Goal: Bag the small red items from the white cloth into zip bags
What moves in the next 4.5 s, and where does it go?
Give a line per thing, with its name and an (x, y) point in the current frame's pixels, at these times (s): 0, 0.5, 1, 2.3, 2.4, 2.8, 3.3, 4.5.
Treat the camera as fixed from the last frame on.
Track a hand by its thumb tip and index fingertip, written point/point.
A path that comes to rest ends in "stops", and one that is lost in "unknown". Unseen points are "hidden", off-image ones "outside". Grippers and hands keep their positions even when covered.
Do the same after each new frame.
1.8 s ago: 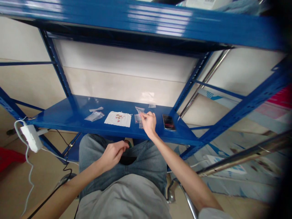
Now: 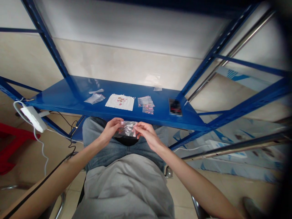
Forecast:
left hand: (122, 124)/(123, 122) (135, 135)/(133, 135) (132, 134)/(132, 136) (129, 126)/(130, 132) (130, 127)/(130, 132) (132, 132)/(131, 137) (127, 134)/(125, 137) (125, 125)/(123, 129)
right hand: (134, 126)/(135, 128) (131, 130)/(133, 132) (130, 130)/(131, 134) (130, 129)/(129, 126) (130, 129)/(129, 127) (130, 129)/(131, 132) (134, 134)/(136, 137) (134, 123)/(134, 121)

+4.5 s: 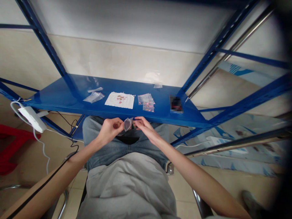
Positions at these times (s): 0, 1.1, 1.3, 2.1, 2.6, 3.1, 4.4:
small clear zip bag: (128, 125) (131, 92) (130, 92) (124, 88) (121, 91) (120, 90) (113, 96)
left hand: (125, 124)/(123, 128) (124, 121)/(129, 120) (127, 129)/(133, 125) (123, 118)/(129, 112) (131, 115)/(132, 106) (127, 112)/(127, 104) (106, 97)/(106, 94)
right hand: (135, 122)/(134, 119) (134, 93)/(136, 93) (132, 94)/(134, 93) (127, 89)/(126, 89) (124, 90)/(122, 89) (123, 87)/(122, 89) (119, 96)/(120, 96)

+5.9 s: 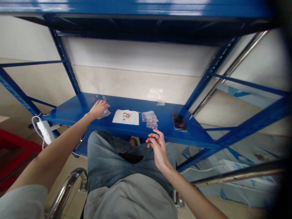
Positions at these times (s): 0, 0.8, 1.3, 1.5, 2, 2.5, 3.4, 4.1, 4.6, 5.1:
small clear zip bag: (148, 116) (147, 116) (139, 124) (134, 138) (131, 146) (134, 145) (135, 145) (136, 148) stops
left hand: (105, 108)/(108, 108) (145, 155)/(140, 155) (133, 132)/(134, 134) (134, 135)/(134, 139) (133, 141)/(133, 144) (131, 140)/(132, 139) (138, 146)/(136, 152) (136, 142)/(137, 147) (138, 144)/(136, 149) (137, 143)/(135, 150)
right hand: (151, 137)/(154, 130) (149, 118)/(150, 119) (144, 125)/(143, 126) (137, 142)/(138, 144) (138, 141)/(137, 144) (137, 143)/(137, 145) (136, 143)/(135, 148) (136, 144)/(134, 141) (134, 146)/(134, 144) (136, 145)/(133, 144)

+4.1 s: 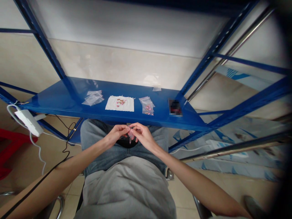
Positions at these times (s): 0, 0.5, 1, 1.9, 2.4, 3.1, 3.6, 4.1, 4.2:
small clear zip bag: (131, 134) (131, 135) (132, 134) (131, 133) (130, 134) (132, 130) (133, 127) (132, 123) (132, 123)
left hand: (131, 129)/(132, 133) (133, 130)/(131, 136) (132, 129)/(130, 136) (131, 134)/(130, 137) (128, 135)/(128, 138) (128, 136)/(127, 140) (124, 122)/(125, 122) (128, 125)/(128, 129) (128, 125)/(128, 128)
right hand: (131, 130)/(129, 127) (129, 133)/(129, 131) (131, 131)/(128, 130) (132, 132)/(132, 135) (133, 134)/(135, 137) (134, 133)/(132, 123) (136, 125)/(137, 119) (137, 126)/(141, 113) (138, 125)/(142, 112)

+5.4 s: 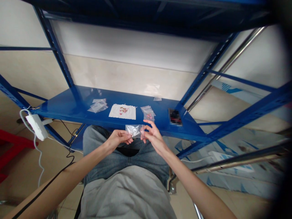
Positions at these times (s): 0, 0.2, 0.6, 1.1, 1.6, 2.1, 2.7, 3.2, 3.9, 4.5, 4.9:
small clear zip bag: (135, 131) (129, 124) (115, 98) (115, 102) (119, 101) (118, 100) (119, 100) (116, 96) (99, 103) stops
left hand: (132, 136)/(132, 137) (125, 127)/(126, 126) (111, 100)/(111, 100) (110, 100)/(112, 102) (113, 101)/(115, 103) (112, 101)/(113, 102) (113, 101)/(112, 102) (112, 93)/(111, 95) (109, 100)/(111, 94) (119, 105)/(124, 102) (123, 114)/(128, 114)
right hand: (142, 131)/(144, 120) (144, 129)/(146, 120) (144, 130)/(144, 122) (139, 133)/(140, 127) (135, 135)/(135, 128) (126, 104)/(129, 96) (119, 97)/(119, 98) (128, 91)/(126, 90) (144, 95)/(145, 95) (144, 93)/(145, 94) (135, 93)/(135, 93)

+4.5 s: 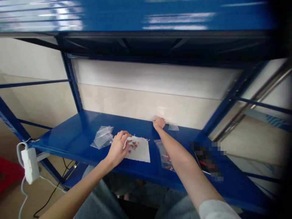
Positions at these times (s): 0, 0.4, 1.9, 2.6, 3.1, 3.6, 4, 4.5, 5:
small clear zip bag: (162, 148) (162, 148) (162, 150) (162, 189) outside (142, 218) outside outside outside
left hand: (126, 143)/(133, 138) (131, 157)/(138, 158) outside outside/(159, 198) outside/(150, 214) (138, 197)/(134, 200) (144, 211)/(143, 216) outside outside
right hand: (155, 121)/(155, 121) (145, 122)/(145, 122) (159, 148)/(160, 142) (159, 173)/(158, 176) (155, 212)/(157, 213) (155, 213)/(152, 214) outside outside outside

